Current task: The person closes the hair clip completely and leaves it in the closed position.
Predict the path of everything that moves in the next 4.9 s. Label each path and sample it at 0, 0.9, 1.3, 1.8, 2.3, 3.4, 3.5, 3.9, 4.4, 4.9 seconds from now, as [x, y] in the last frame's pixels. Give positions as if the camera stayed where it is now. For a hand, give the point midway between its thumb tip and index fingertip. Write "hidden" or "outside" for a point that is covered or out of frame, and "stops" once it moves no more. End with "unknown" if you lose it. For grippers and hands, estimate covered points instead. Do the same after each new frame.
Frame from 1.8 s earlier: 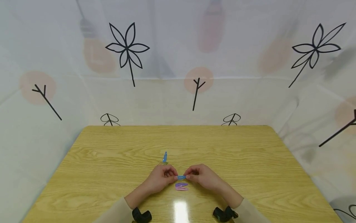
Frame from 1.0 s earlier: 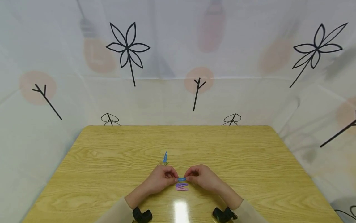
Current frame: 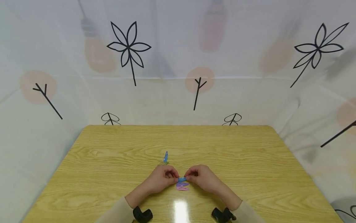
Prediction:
left hand: [183, 181] [184, 181] [183, 181] [184, 179] [183, 176] [167, 162] [166, 162] [165, 162] [164, 165] [164, 167]
right hand: [190, 179] [190, 178] [190, 178] [191, 175] [191, 175] [186, 169] [185, 168] [181, 165] [176, 164] [175, 167]

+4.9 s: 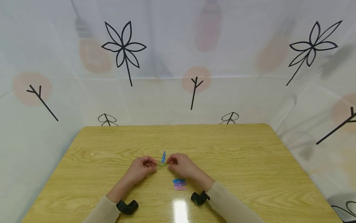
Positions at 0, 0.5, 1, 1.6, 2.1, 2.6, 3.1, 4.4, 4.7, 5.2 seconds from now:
green hair clip: [161, 164] [162, 166] [163, 167] [165, 167] [164, 164] [165, 163] [165, 163] [168, 163] stops
left hand: [162, 167] [161, 168] [163, 169] [166, 168] [165, 165] [166, 163] [166, 162] [169, 163] stops

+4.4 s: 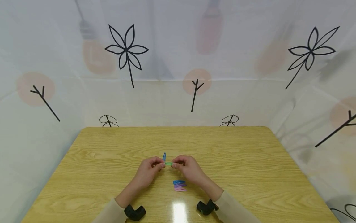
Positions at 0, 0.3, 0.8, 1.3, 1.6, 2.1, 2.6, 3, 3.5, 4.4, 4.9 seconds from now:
green hair clip: [169, 164] [169, 165] [170, 165] [170, 165] [171, 166] [173, 169] [176, 174] [177, 174] [177, 174] [178, 175] [179, 177]
left hand: [170, 164] [170, 165] [171, 167] [172, 167] [172, 168] [175, 172] [177, 177] stops
right hand: [177, 165] [178, 166] [178, 166] [178, 166] [180, 167] [181, 169] [183, 174] [184, 172] [184, 173] [185, 174] [186, 175]

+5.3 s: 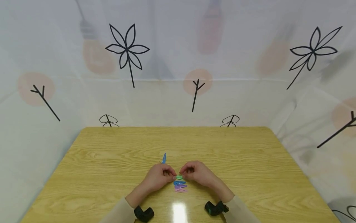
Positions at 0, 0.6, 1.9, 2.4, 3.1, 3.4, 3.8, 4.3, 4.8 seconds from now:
light blue hair clip: [165, 159] [165, 159] [164, 159] [165, 155] [166, 150] [166, 150] [167, 150] stops
left hand: [180, 178] [179, 176] [166, 155] [166, 156] [169, 153] stops
right hand: [186, 176] [186, 169] [169, 153] [171, 151] [173, 147] [174, 147] [175, 147] [177, 150] [177, 152]

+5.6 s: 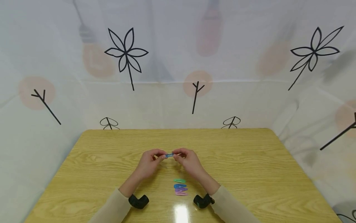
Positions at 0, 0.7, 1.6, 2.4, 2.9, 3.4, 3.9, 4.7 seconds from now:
light blue hair clip: [170, 155] [170, 157] [170, 159] [170, 160] [170, 161] [170, 162] [172, 163] [177, 168]
left hand: [171, 156] [172, 158] [172, 159] [172, 160] [172, 161] [172, 162] [175, 163] [179, 169]
right hand: [177, 155] [178, 158] [179, 161] [179, 162] [179, 163] [179, 163] [181, 164] [185, 168]

